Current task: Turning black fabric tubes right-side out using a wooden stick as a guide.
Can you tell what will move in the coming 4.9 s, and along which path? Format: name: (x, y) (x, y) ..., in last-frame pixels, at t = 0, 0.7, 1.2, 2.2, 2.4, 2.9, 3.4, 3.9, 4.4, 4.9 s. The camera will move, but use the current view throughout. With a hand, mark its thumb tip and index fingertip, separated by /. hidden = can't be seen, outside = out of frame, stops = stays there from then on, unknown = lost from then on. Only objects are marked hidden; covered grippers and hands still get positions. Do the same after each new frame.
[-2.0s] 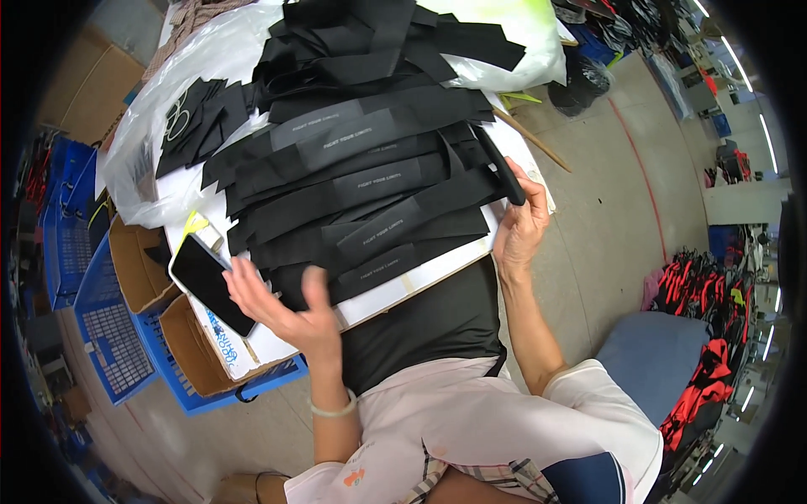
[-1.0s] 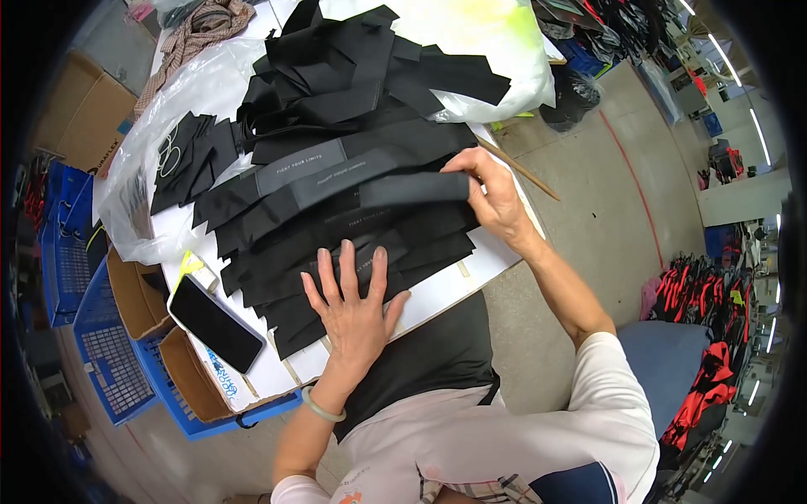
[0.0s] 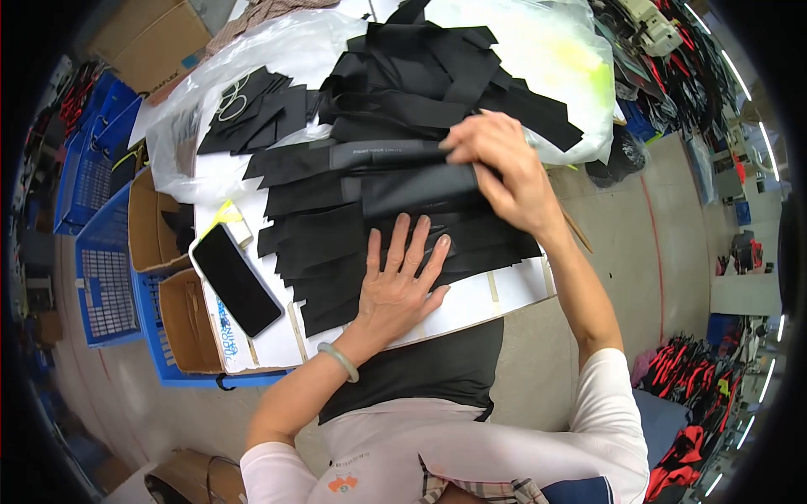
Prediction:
short black fabric tube with printed text: (420, 188) (443, 259) (436, 256) (410, 327) (430, 325) (477, 300) (480, 285) (471, 269) (501, 232) (458, 208)
left hand: (442, 291)/(446, 246) (428, 285)/(433, 273) (256, 182)/(246, 177) (417, 329)/(411, 296) (422, 329)/(423, 310) (490, 342)/(482, 288) (484, 319)/(490, 318) (456, 313)/(454, 311) (483, 281)/(492, 281) (462, 246)/(466, 259)
right hand: (480, 170)/(467, 165) (479, 254)/(469, 248) (459, 265)/(455, 257) (466, 330)/(465, 315) (471, 337)/(469, 318) (508, 321)/(508, 308) (514, 316)/(518, 304) (465, 310)/(474, 321) (500, 281)/(515, 270) (511, 256)/(509, 220)

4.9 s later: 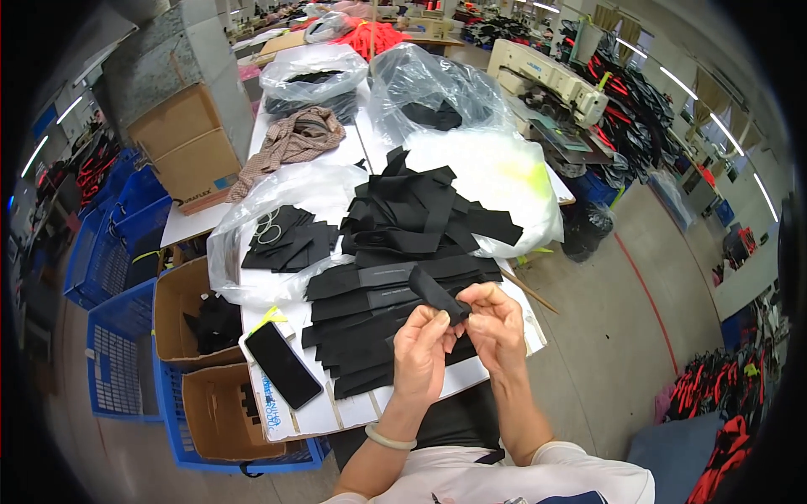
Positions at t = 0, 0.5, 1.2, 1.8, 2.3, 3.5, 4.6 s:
short black fabric tube with printed text: (438, 295) (418, 300) (424, 321) (413, 331) (422, 337) (433, 332) (422, 348)
left hand: (443, 315)/(447, 322) (436, 314)/(436, 331) (410, 319)/(412, 335) (404, 330)/(406, 342) (412, 337)/(412, 333) (416, 348)/(424, 337) (388, 340)/(403, 326)
right hand: (472, 315)/(469, 296) (449, 327)/(455, 298) (438, 329)/(429, 293) (434, 329)/(417, 303) (434, 336)/(429, 315) (454, 334)/(462, 317) (436, 364)/(429, 371)

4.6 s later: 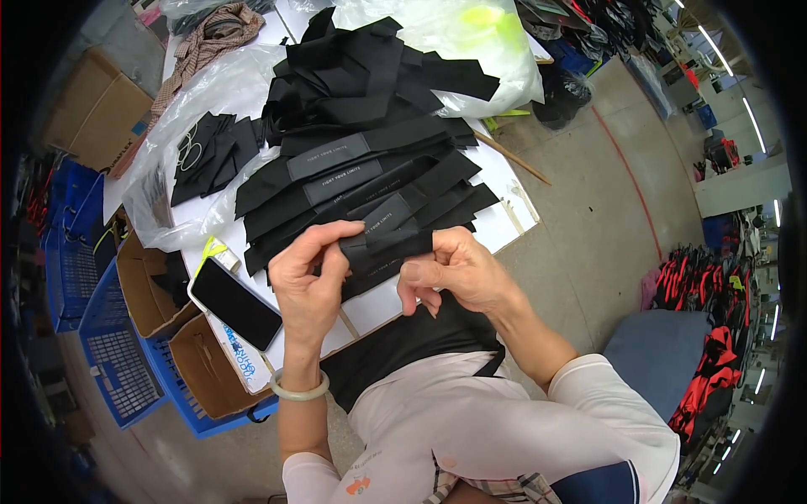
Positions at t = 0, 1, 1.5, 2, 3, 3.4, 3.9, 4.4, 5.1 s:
short black fabric tube with printed text: (386, 248) (359, 267) (352, 251) (354, 251) (348, 271) (351, 296) (329, 293) (339, 252) (367, 186)
wooden stick: (508, 155) (508, 155) (508, 155) (508, 155) (508, 155) (508, 155) (508, 155) (508, 155) (529, 215)
left hand: (339, 245)/(354, 222) (326, 222)/(347, 258) (317, 220)/(352, 242) (312, 233)/(344, 254) (303, 256)/(336, 265) (309, 272)/(336, 287) (323, 256)/(332, 285) (369, 227)/(374, 262) (342, 154)/(367, 189)
right hand: (408, 269)/(400, 278) (351, 277)/(373, 296) (365, 258)/(375, 284) (364, 250)/(361, 253) (362, 277)/(355, 276) (361, 300)/(369, 321) (355, 333)/(348, 316) (381, 292)/(377, 278) (579, 267)/(575, 259)

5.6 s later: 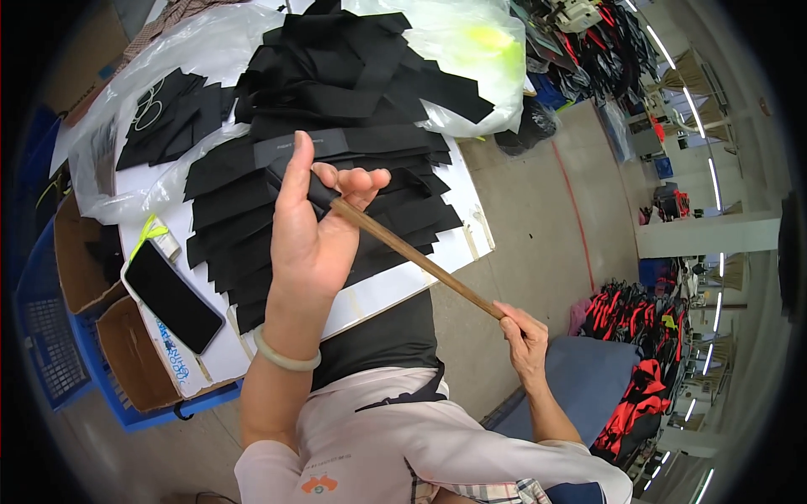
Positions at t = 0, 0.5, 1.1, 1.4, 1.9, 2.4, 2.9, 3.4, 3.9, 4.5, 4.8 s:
short black fabric tube with printed text: (309, 188) (237, 157) (219, 158) (313, 107) (380, 235) (293, 211) (306, 220) (368, 250) (399, 273) (367, 257) (343, 241)
wooden stick: (420, 260) (371, 225) (339, 216) (373, 178) (351, 175) (338, 221) (345, 221) (461, 212) (470, 222) stops
left hand: (295, 141)/(322, 185) (290, 136)/(306, 192) (301, 199)/(329, 212) (218, 170)/(281, 115) (383, 197)/(399, 230) (310, 180)/(370, 185) (310, 199)/(366, 205) (374, 232)/(423, 233) (413, 301)/(434, 299) (311, 254)/(322, 210) (342, 268)/(341, 203)
right hand: (502, 321)/(498, 305) (470, 300)/(464, 301) (437, 298)/(425, 298) (462, 285)/(449, 287) (431, 292)/(418, 289) (440, 301)/(434, 296) (441, 301)/(431, 305) (495, 260)/(493, 264) (402, 247)/(393, 237) (410, 240)/(399, 241) (391, 243)/(390, 237)

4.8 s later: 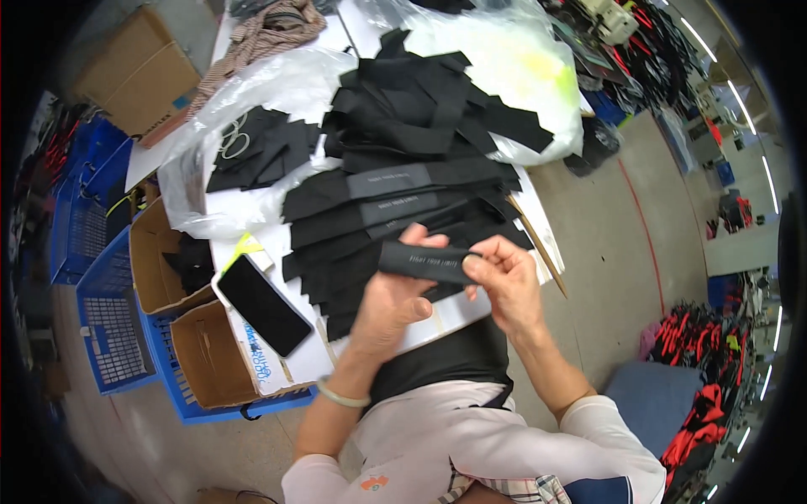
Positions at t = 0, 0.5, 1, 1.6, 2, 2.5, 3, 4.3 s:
short black fabric tube with printed text: (426, 262) (343, 289) (338, 273) (326, 250) (316, 41) (318, 65) (323, 66) (403, 276)
long black fabric strap: hidden hidden (410, 44) (418, 17) (428, 63) (426, 61) (629, 268) (468, 305)
left hand: (426, 283)/(423, 229) (346, 266)/(381, 249) (347, 254)/(382, 236) (348, 223)/(376, 206) (382, 12)/(389, 13) (365, 34)/(377, 55) (354, 57)/(369, 74) (398, 244)/(415, 256)
right hand: (467, 264)/(466, 259) (388, 108)/(394, 95) (412, 37)/(413, 28) outside outside outside/(460, 7) (638, 160)/(639, 162) (480, 291)/(491, 293)

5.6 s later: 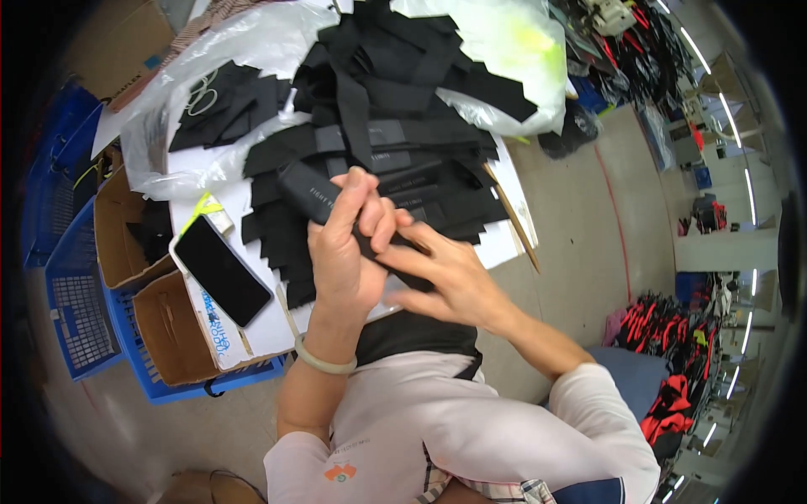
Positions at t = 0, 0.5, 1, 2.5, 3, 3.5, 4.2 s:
short black fabric tube with printed text: (320, 200) (414, 268) (430, 282) (438, 328) (457, 266) (451, 232) (387, 237)
long black fabric strap: (406, 267) (418, 269) (435, 277) (470, 300) (456, 265) (449, 238) (381, 248)
left hand: (370, 181)/(380, 194) (457, 272)/(447, 264) (456, 284)/(431, 281) (474, 347)/(459, 349) (462, 286)/(476, 290) (459, 267)/(466, 266) (421, 231)/(423, 226)
right hand: (407, 292)/(397, 255) (409, 283)/(422, 262) (463, 290)/(471, 273) (491, 282)/(494, 263) (455, 207)/(454, 204) (452, 157)/(445, 172) (371, 175)/(362, 165)

